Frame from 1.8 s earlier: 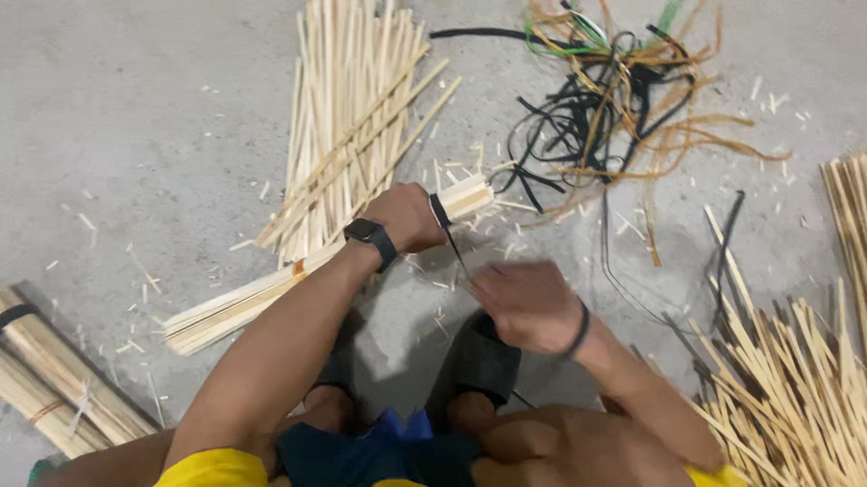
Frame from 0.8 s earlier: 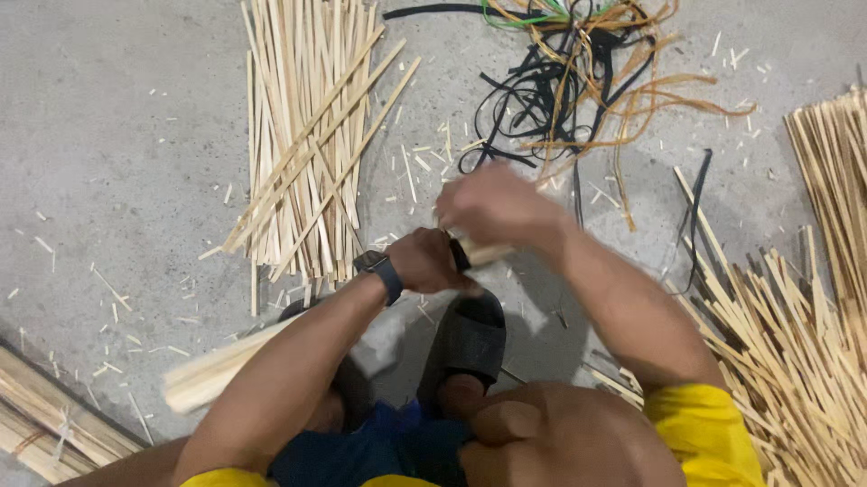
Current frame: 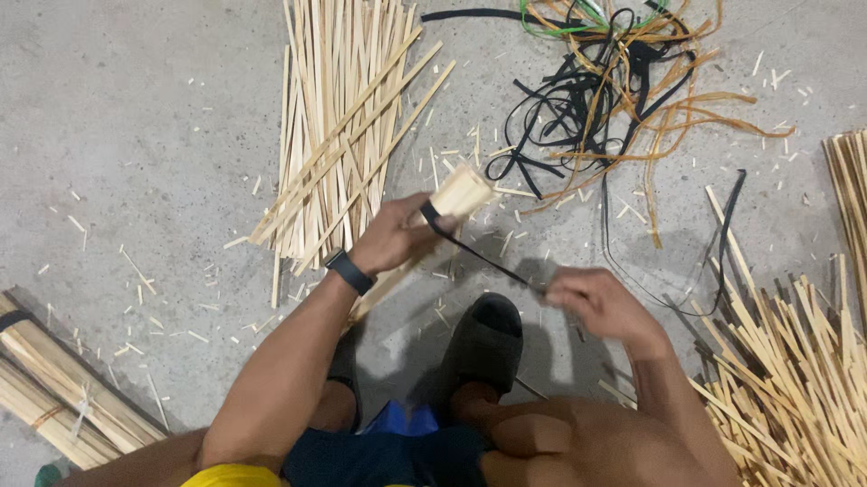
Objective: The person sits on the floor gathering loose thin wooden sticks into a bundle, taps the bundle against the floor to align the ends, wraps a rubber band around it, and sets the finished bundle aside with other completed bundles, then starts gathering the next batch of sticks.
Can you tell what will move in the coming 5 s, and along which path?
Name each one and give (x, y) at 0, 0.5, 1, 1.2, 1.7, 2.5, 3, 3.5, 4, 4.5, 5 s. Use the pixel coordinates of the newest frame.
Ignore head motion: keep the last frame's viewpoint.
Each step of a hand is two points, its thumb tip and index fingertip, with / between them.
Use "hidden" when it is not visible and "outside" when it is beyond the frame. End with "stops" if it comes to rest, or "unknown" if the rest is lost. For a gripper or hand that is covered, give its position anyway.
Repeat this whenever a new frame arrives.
bundle of wooden sticks: (406, 257) (443, 267) (443, 257) (442, 256) (415, 250) outside (10, 86) (48, 73) (29, 102) (63, 115) (110, 85)
black elastic strap: (436, 221) (480, 239) (467, 229) (465, 225) (449, 211) outside (80, 115) (110, 105) hidden hidden hidden
left hand: (459, 223)/(450, 205) (492, 258)/(475, 224) (485, 242)/(458, 209) (481, 239)/(453, 208) (443, 217)/(438, 188) (143, 170)/(103, 136) (200, 155)/(188, 145) (218, 164)/(191, 142) (163, 140)/(181, 126) (202, 147)/(203, 135) (215, 179)/(184, 137)
right hand: (544, 300)/(542, 306) (520, 273)/(504, 267) (478, 259)/(488, 263) (476, 250)/(485, 253) (464, 253)/(471, 242) outside outside outside/(21, 112) (29, 108)/(69, 67) (69, 105)/(89, 81) unknown

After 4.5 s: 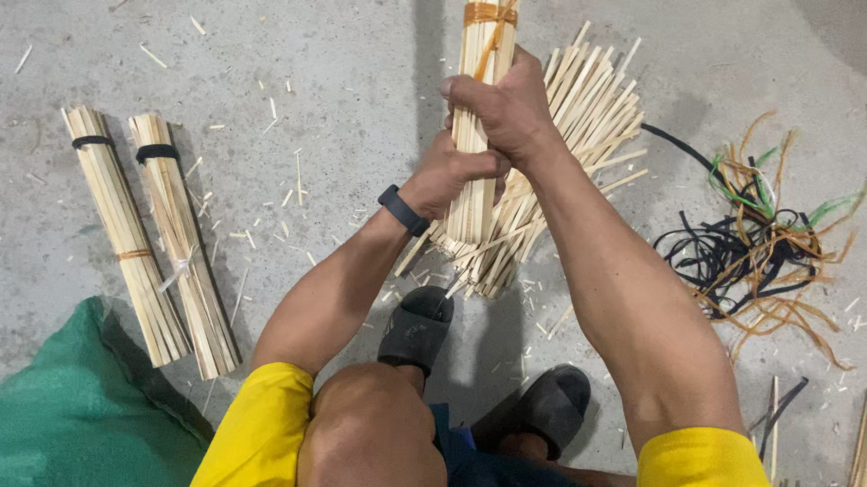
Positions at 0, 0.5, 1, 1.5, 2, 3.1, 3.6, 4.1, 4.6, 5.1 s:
bundle of wooden sticks: (480, 108) (456, 79) (430, 86) (433, 83) (389, 70) (196, 248) stops
pile of loose wooden sticks: (549, 156) (549, 156) (549, 156) (549, 156) (549, 156) (545, 165) (527, 171) (536, 183) (530, 174) (524, 174)
black elastic strap: hidden hidden (425, 117) (422, 128) (403, 36) (179, 163) stops
left hand: (500, 165)/(500, 155) (443, 173)/(438, 128) (439, 165)/(424, 142) (427, 156)/(416, 131) (399, 162)/(377, 139) (505, 232)/(481, 191) (498, 229)/(459, 169) (532, 241)/(510, 231) (505, 223)/(503, 215) (507, 221)/(503, 214)

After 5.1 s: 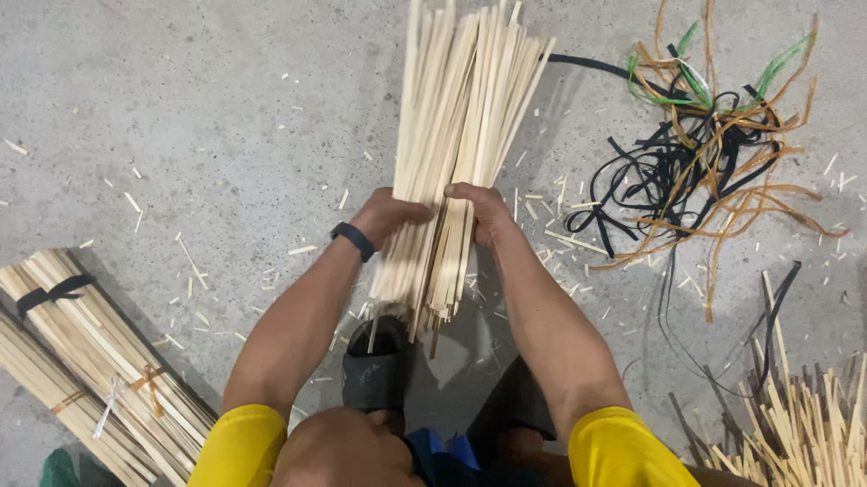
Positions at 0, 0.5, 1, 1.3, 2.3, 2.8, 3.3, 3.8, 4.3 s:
bundle of wooden sticks: (477, 165) (485, 167) (492, 165) (491, 161) (579, 216) (607, 210) (568, 259) (538, 240) (535, 224)
pile of loose wooden sticks: (424, 156) (402, 153) (410, 147) stops
left hand: (426, 212)/(424, 202) (408, 217)/(391, 201) (402, 207)/(372, 176) (418, 196)/(396, 169) (467, 351)/(481, 332) (550, 271)/(553, 219) (539, 307)/(543, 232) (516, 268)/(522, 224) (514, 265)/(508, 207)
right hand: (450, 189)/(448, 188) (460, 195)/(464, 191) (464, 192)/(473, 186) (458, 183)/(457, 179) (579, 216)/(567, 174) (548, 281)/(594, 198) (496, 330)/(539, 248) (474, 312)/(513, 250) (459, 267)/(480, 233)

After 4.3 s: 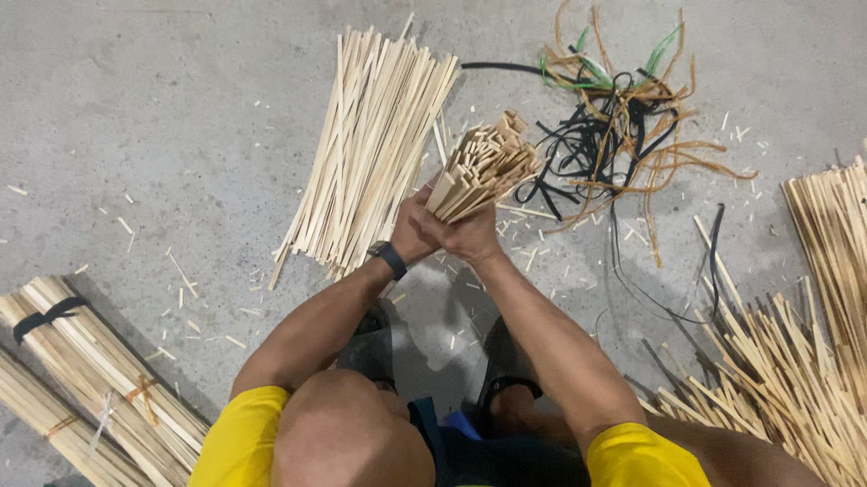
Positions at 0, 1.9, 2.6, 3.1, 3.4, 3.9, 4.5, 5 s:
bundle of wooden sticks: (477, 176) (432, 163) (400, 245) (402, 160) (411, 170) (414, 166) (398, 189) (399, 225)
orange elastic strap: hidden hidden (380, 238) (352, 216) (349, 208) (383, 201) (384, 221) (404, 229)
left hand: (469, 221)/(458, 176) (409, 244)/(407, 230) (364, 255)/(378, 228) (370, 253)/(369, 228) (387, 239)/(383, 240) (401, 238)/(388, 241) (411, 245)/(379, 232) (398, 243)/(399, 240)
right hand: (417, 212)/(431, 184) (452, 193)/(440, 176) (393, 202)/(397, 209) (388, 252)/(385, 244) (363, 217)/(355, 200) (369, 211)/(384, 219) (371, 213)/(388, 225) (394, 229)/(400, 240)

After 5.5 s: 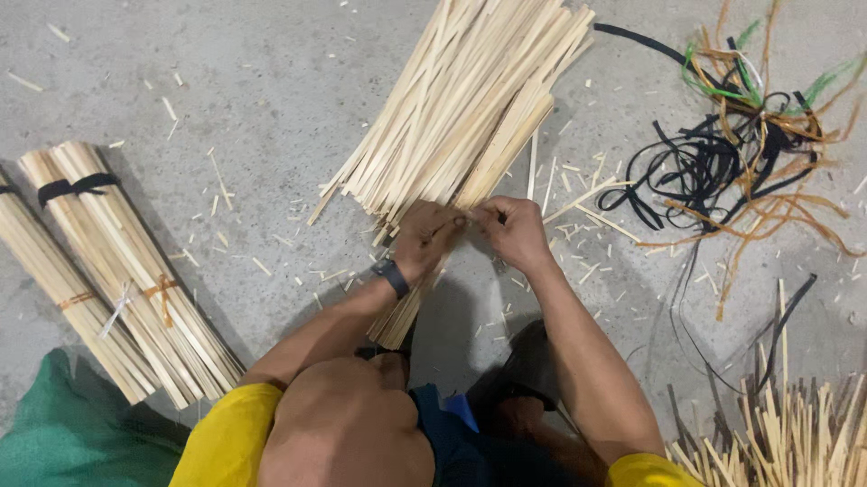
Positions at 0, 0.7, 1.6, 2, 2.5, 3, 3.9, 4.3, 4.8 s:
orange elastic strap: (463, 216) (457, 222) (450, 218) (438, 220) (450, 218) (450, 218) (451, 218) (441, 221) (440, 219)
left hand: (459, 222)/(464, 215) (448, 223)/(452, 220) (427, 192)/(437, 193) (413, 191)/(423, 193) (439, 227)/(445, 216) (438, 238)/(448, 226) (437, 217)/(437, 212) (421, 224)/(413, 221) (449, 271)/(412, 220)
right hand: (472, 212)/(476, 217) (462, 223)/(455, 218) (470, 201)/(465, 223) (449, 217)/(458, 234) (451, 212)/(451, 231) (457, 211)/(460, 216) (454, 217)/(444, 207) (459, 217)/(460, 218) (464, 212)/(474, 193)

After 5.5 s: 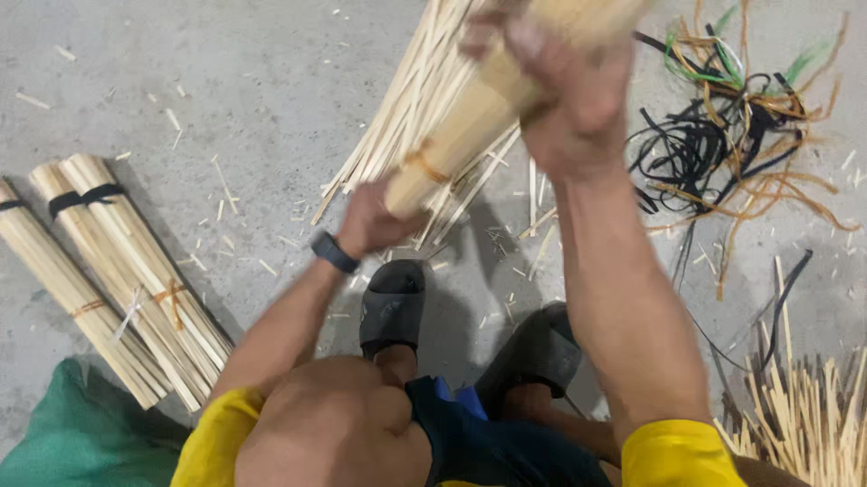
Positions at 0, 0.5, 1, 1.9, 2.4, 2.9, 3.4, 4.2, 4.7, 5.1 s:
bundle of wooden sticks: (488, 101) (253, 23) outside outside (397, 174) (382, 178) (417, 186) (378, 222) (345, 235) (344, 223)
orange elastic strap: (425, 164) hidden hidden hidden hidden hidden hidden (346, 235) (321, 235) (298, 227)
black elastic strap: hidden hidden hidden hidden hidden (615, 192) (636, 167) (489, 168) (474, 217) (455, 205)
left hand: (426, 212)/(420, 168) (333, 97)/(296, 52) (308, 38)/outside (315, 53)/(302, 11) (410, 212)/(388, 172) (415, 203)/(389, 180) (435, 200)/(408, 155) (453, 193)/(443, 149) (459, 231)/(460, 223) (435, 219)/(429, 207)
right hand: (523, 40)/(525, 3) (142, 51)/outside (155, 47)/outside (179, 20)/outside (410, 103)/(423, 78) (635, 185)/(627, 193) (629, 172)/(633, 173) (454, 177)/(452, 187) (463, 171)/(468, 175) (464, 187)/(449, 189)

